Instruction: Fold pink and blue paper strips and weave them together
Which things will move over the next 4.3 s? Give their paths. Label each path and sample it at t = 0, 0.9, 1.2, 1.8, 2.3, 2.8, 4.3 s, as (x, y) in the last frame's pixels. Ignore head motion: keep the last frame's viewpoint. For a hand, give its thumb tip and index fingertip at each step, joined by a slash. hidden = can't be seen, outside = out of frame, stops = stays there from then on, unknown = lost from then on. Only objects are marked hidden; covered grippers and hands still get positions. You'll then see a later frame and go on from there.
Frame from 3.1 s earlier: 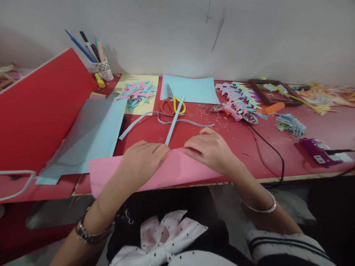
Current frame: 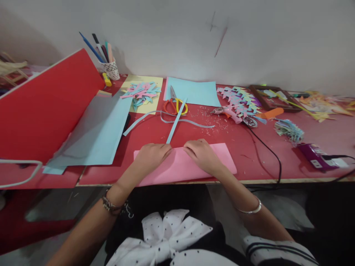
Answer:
pink paper sheet: (183, 165) (185, 160) stops
left hand: (168, 149)/(164, 154) (168, 147)/(167, 149) (166, 147)/(167, 149) (166, 147)/(167, 148) (166, 145)/(166, 146) (173, 160)/(173, 147) (153, 173)/(154, 150)
right hand: (184, 148)/(185, 154) (180, 145)/(182, 150) (180, 145)/(182, 150) (180, 145)/(182, 149) (177, 143)/(178, 147) (175, 143)/(177, 147) (184, 179)/(180, 175)

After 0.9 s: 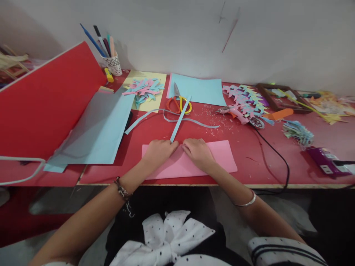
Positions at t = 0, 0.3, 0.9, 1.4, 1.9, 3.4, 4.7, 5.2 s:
pink paper sheet: (187, 161) (187, 160) (187, 160) (188, 159) (188, 158) (187, 159) (188, 150) (181, 158)
left hand: (170, 147)/(170, 149) (168, 147)/(169, 149) (168, 146)/(169, 147) (169, 145)/(169, 146) (175, 161)/(176, 147) (154, 173)/(156, 150) (164, 162)/(170, 154) (183, 135)/(174, 141)
right hand: (182, 146)/(185, 150) (182, 145)/(184, 150) (182, 145)/(184, 150) (180, 143)/(180, 147) (177, 143)/(180, 147) (186, 181)/(182, 177) (196, 158)/(192, 161) (191, 136)/(194, 141)

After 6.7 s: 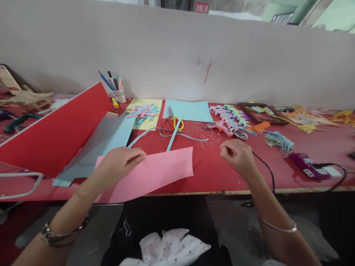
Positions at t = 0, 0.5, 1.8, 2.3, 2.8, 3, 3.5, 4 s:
pink paper sheet: (145, 174) (167, 175) (165, 188) (156, 180) (163, 162) (164, 164) (174, 174) (191, 158)
left hand: (146, 154)/(142, 162) (171, 156)/(165, 163) (173, 165)/(161, 175) (158, 163)/(145, 173) unknown
right hand: (220, 148)/(218, 154) (175, 161)/(180, 164) (177, 167)/(178, 173) (205, 161)/(206, 167) (193, 160)/(190, 153) (183, 157)/(184, 163) (189, 156)/(191, 164) (205, 153)/(203, 158)

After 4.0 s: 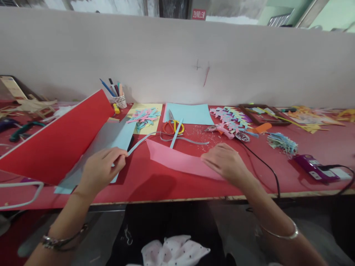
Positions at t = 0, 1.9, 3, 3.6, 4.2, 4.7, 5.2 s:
pink paper sheet: (191, 163) (170, 155) (172, 164) (171, 162) stops
left hand: (121, 155)/(123, 159) (154, 154)/(150, 158) (153, 179)/(154, 178) (153, 173)/(153, 174) (150, 179)/(157, 172) (160, 201)/(161, 179) (163, 202)/(163, 179)
right hand: (205, 159)/(203, 163) (193, 151)/(193, 155) (189, 177)/(192, 181) (167, 173)/(170, 173) (165, 169)/(167, 169) stops

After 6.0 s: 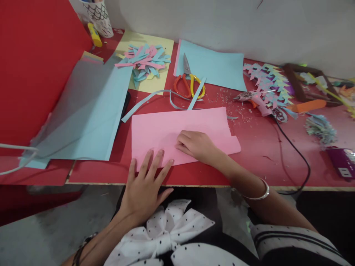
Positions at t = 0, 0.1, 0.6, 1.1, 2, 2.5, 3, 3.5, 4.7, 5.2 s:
left hand: (174, 187)/(173, 159) (174, 187)/(173, 159) (175, 192)/(174, 161) (173, 192)/(174, 162) (172, 192)/(174, 161) (172, 192)/(173, 161) (173, 187)/(171, 162) (177, 187)/(178, 160) (170, 191)/(174, 161) (152, 191)/(157, 165)
right hand: (175, 145)/(180, 145) (176, 145)/(180, 145) (176, 145)/(180, 145) (176, 146)/(180, 146) (216, 141)/(219, 146) (231, 139)/(234, 146) (230, 138)/(234, 146) (230, 137)/(234, 145) (215, 167)/(207, 157) (230, 163)/(221, 154)

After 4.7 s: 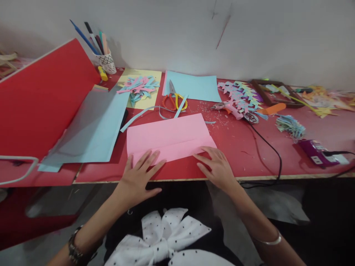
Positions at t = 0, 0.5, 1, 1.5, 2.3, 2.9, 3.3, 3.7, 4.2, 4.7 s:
pink paper sheet: (169, 140) (169, 141) (169, 141) (164, 137) (171, 141) (174, 130) (162, 128) (161, 148) (183, 152) (176, 150)
left hand: (162, 188)/(164, 161) (145, 189)/(150, 165) (127, 192)/(130, 171) (151, 161)/(155, 156) (165, 141)/(160, 148) (140, 121)/(139, 127) (158, 116)/(153, 122) (179, 115)/(166, 127) (130, 112)/(123, 128) (158, 130)/(155, 124)
right hand: (198, 163)/(192, 155) (210, 158)/(204, 152) (206, 156)/(203, 154) (175, 153)/(174, 154) (179, 137)/(179, 144) (226, 123)/(222, 131) (190, 122)/(187, 125) (181, 119)/(189, 130) (208, 121)/(213, 132) (203, 128)/(201, 136)

